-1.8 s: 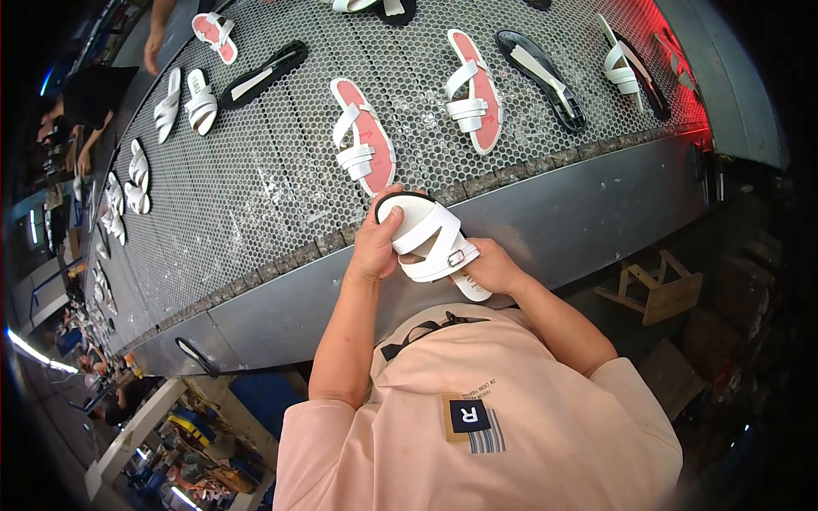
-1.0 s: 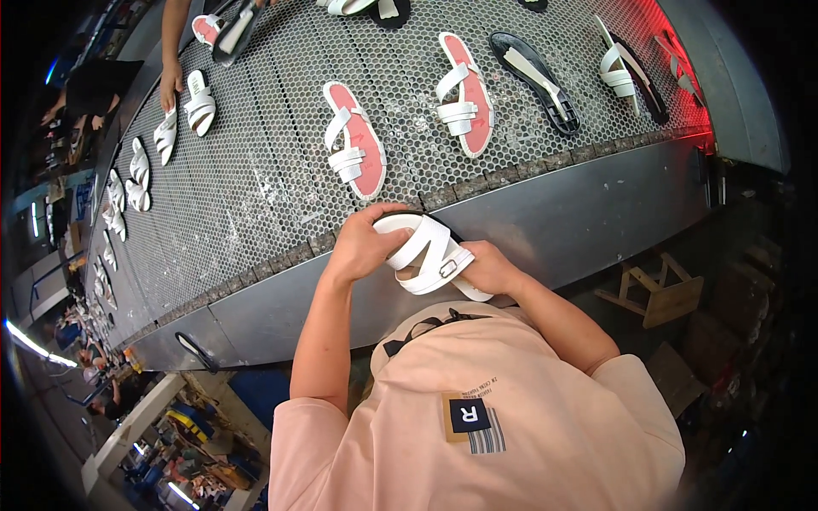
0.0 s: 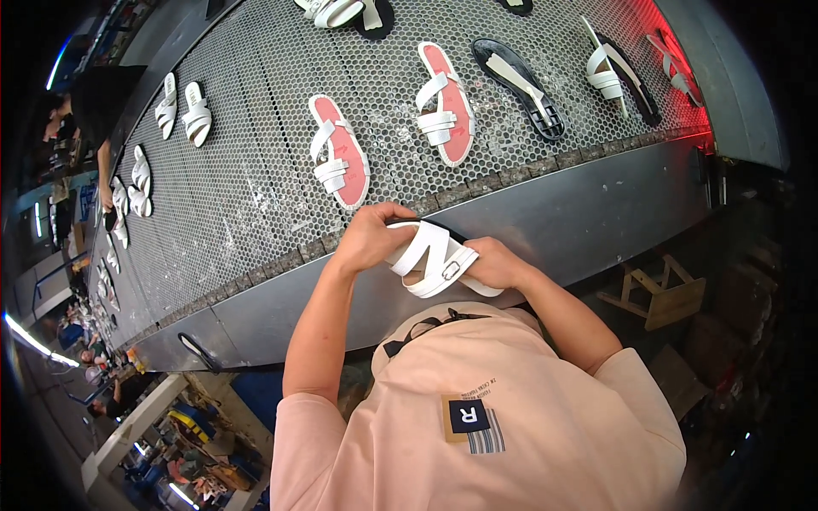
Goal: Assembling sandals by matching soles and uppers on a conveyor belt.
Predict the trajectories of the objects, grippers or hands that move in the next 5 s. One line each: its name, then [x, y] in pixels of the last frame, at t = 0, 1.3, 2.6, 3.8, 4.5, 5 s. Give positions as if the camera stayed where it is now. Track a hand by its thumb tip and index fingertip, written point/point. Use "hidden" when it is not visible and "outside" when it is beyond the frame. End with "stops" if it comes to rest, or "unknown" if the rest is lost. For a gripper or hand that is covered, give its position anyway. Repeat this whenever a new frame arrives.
white strapped sandal upper: [437, 259] [436, 237] [465, 242] [492, 244] [517, 211] [538, 209]
black sandal sole: [442, 249] [452, 228] [489, 238] [519, 233] [539, 203] [557, 200]
left hand: [413, 232]/[412, 221] [475, 259]/[487, 220] [498, 262]/[510, 224] [540, 223]/[519, 217] [523, 194]/[512, 182] [543, 246]/[531, 217]
right hand: [454, 267]/[456, 263] [489, 244]/[491, 247] [517, 263]/[511, 222] [555, 200]/[539, 190] [546, 206]/[533, 208] [565, 203]/[550, 198]

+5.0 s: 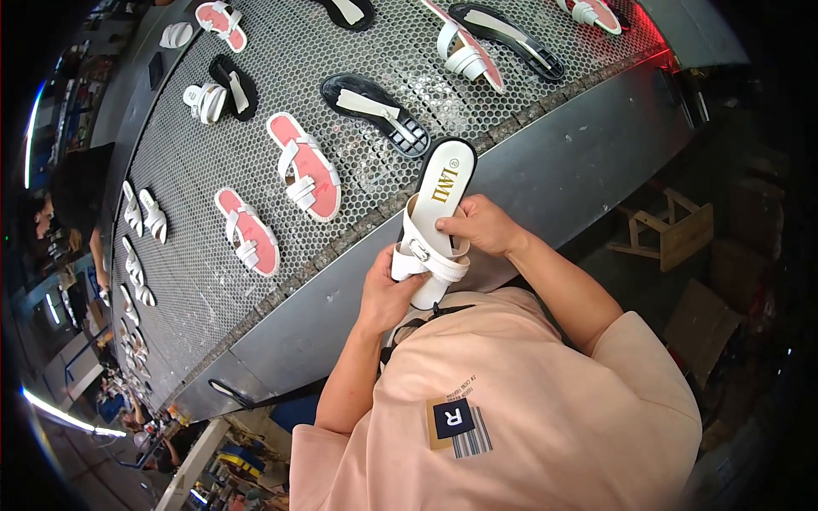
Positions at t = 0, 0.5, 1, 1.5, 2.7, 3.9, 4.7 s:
white strapped sandal upper: [436, 225] [452, 223] [459, 214] [447, 172] outside stops
black sandal sole: [435, 221] [448, 218] [457, 210] [445, 166] hidden hidden hidden
white strapped sandal upper: [247, 231] [247, 231] [247, 231] [247, 231] [300, 251] [457, 239] [505, 195]
black sandal sole: [231, 392] [231, 392] [231, 392] [231, 392] [231, 392] [235, 390] [442, 279]
left hand: [427, 272]/[414, 244] [438, 272]/[427, 244] [454, 279]/[448, 255] [454, 229]/[447, 211] [287, 303]/[291, 298] [267, 377]/[261, 389] [483, 272]/[448, 240]
right hand: [438, 224]/[426, 222] [445, 215]/[432, 204] [451, 206]/[439, 196] [472, 217]/[449, 209] [413, 249]/[366, 221] [466, 265]/[464, 254] [526, 208]/[517, 208]

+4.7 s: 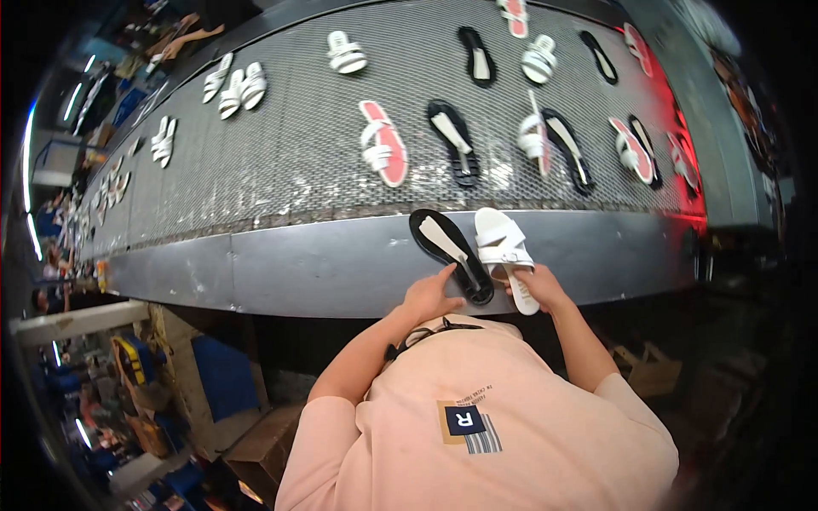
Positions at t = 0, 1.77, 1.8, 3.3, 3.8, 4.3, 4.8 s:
white strapped sandal upper: [506, 259] [518, 229] [518, 229] [522, 240] [530, 237] [543, 236] [558, 237]
black sandal sole: [450, 254] [546, 188] [546, 188] [556, 208] [573, 211] [594, 216] [605, 218]
left hand: [461, 301]/[447, 265] [503, 199]/[496, 184] [503, 199]/[496, 184] [486, 223]/[479, 219] [530, 260]/[537, 230] [540, 266]/[554, 241] [546, 269]/[559, 243]
right hand: [518, 273]/[510, 272] [519, 257]/[511, 258] [519, 257]/[511, 258] [533, 260]/[530, 265] [543, 260]/[540, 268] [552, 273]/[557, 238] [563, 273]/[559, 242]

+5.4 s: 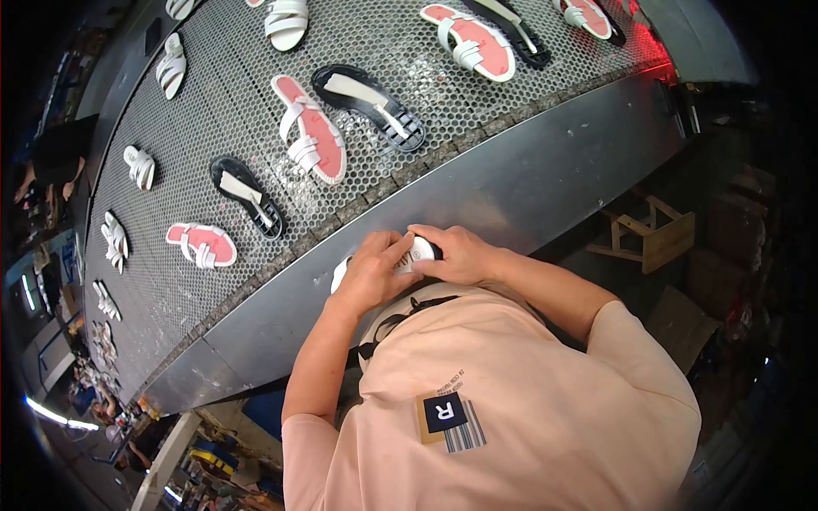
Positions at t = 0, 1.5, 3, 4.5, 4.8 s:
white strapped sandal upper: [383, 264] [422, 204] outside outside outside
black sandal sole: [390, 261] [422, 201] hidden hidden hidden
white strapped sandal upper: [202, 244] [202, 244] [202, 244] [478, 217] [491, 236]
left hand: [414, 278]/[414, 238] [397, 233]/[393, 211] [316, 239]/[308, 239] [234, 191]/[214, 200] [238, 166]/[212, 179]
right hand: [421, 268]/[412, 232] [428, 205]/[419, 207] [410, 41]/[403, 33] [505, 228]/[500, 213] [511, 242]/[516, 239]

